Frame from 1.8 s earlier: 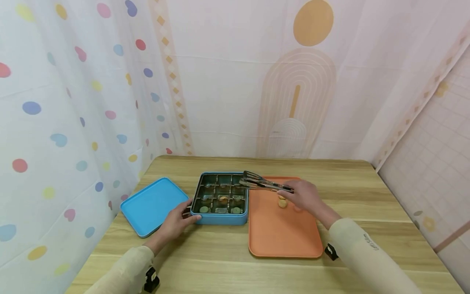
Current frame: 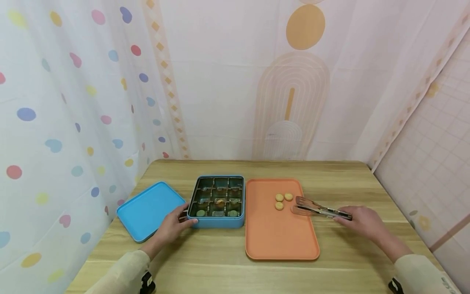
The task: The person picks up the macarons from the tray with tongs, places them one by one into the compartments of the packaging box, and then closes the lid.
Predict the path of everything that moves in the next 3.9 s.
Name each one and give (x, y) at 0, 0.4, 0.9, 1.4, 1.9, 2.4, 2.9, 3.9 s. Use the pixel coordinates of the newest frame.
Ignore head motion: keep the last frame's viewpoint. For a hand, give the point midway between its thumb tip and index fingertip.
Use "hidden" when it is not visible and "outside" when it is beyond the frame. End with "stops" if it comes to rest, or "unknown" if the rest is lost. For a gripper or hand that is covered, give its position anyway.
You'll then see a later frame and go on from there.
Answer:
metal tongs: (324, 212) (323, 211) (320, 211) (320, 210) (317, 206) (295, 197) (260, 189) (228, 190)
pink macaron: (295, 210) (295, 210) (295, 210) (295, 207) (292, 201) (269, 194) (236, 185) (205, 201)
right hand: (323, 216) (321, 216) (321, 213) (320, 215) (317, 212) (297, 205) (263, 198) (229, 192)

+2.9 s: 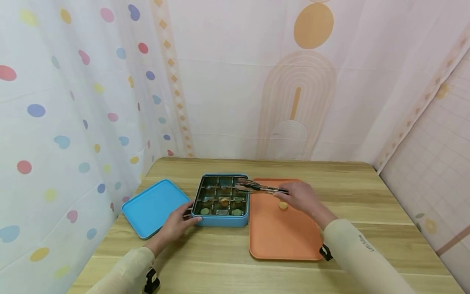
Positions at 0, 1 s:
metal tongs: (264, 189) (232, 189)
pink macaron: (241, 185) (209, 199)
right hand: (267, 197) (233, 191)

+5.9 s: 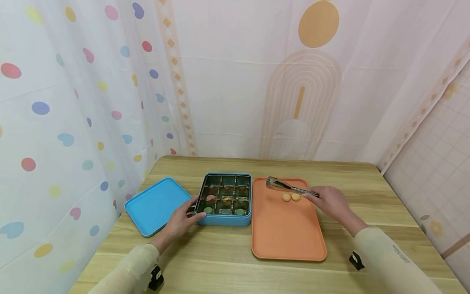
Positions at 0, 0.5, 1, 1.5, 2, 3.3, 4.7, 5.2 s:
metal tongs: (295, 189) (273, 180) (265, 182) (274, 182) (296, 187) (323, 201) (322, 198) (299, 185)
yellow macaron: (269, 184) (249, 175) (242, 187) stops
yellow macaron: (296, 197) (296, 197) (296, 197) (296, 197) (296, 197) (296, 197) (297, 192) (276, 180)
right hand: (294, 198) (270, 184) (263, 187) (272, 186) (293, 194) (321, 205) (320, 205) (300, 195)

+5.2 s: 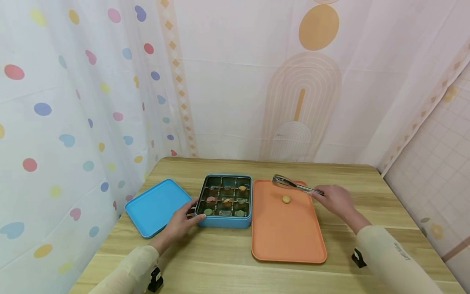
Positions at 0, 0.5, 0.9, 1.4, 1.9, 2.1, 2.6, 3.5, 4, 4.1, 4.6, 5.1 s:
metal tongs: (300, 187) (271, 179) (258, 180) (254, 181) (260, 180) (264, 180) (279, 184) (305, 198) (313, 202) stops
yellow macaron: (276, 181) (248, 174) (235, 176) (229, 190) stops
right hand: (300, 196) (271, 187) (257, 186) (252, 186) (258, 184) (262, 184) (277, 188) (304, 203) (311, 206) stops

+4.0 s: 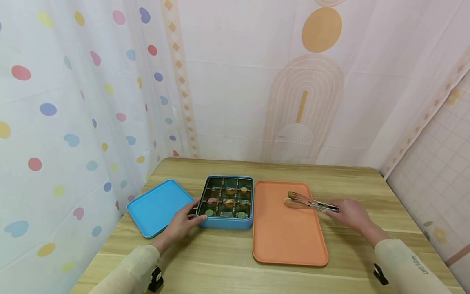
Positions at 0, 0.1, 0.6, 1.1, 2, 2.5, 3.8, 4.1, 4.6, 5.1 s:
metal tongs: (314, 204) (314, 204) (313, 202) (314, 201) (275, 183) (249, 178) (251, 177) (264, 175) (287, 171) (314, 173)
yellow macaron: (288, 201) (288, 201) (289, 199) (291, 196) (253, 178) (229, 175) (216, 190) stops
right hand: (313, 208) (313, 209) (313, 209) (314, 209) (274, 190) (253, 188) (251, 181) (262, 182) (283, 179) (308, 182)

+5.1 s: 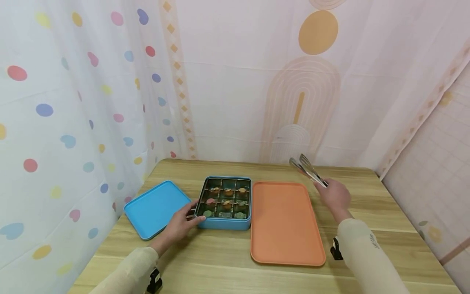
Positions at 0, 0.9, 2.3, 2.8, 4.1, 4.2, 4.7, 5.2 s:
metal tongs: (311, 173) (343, 199) (340, 199) (345, 208) stops
left hand: (192, 206) (192, 205) (187, 202) (167, 187) (130, 187) (130, 188) (131, 190) (131, 199)
right hand: (306, 182) (334, 207) (329, 189) (270, 175) (171, 232) stops

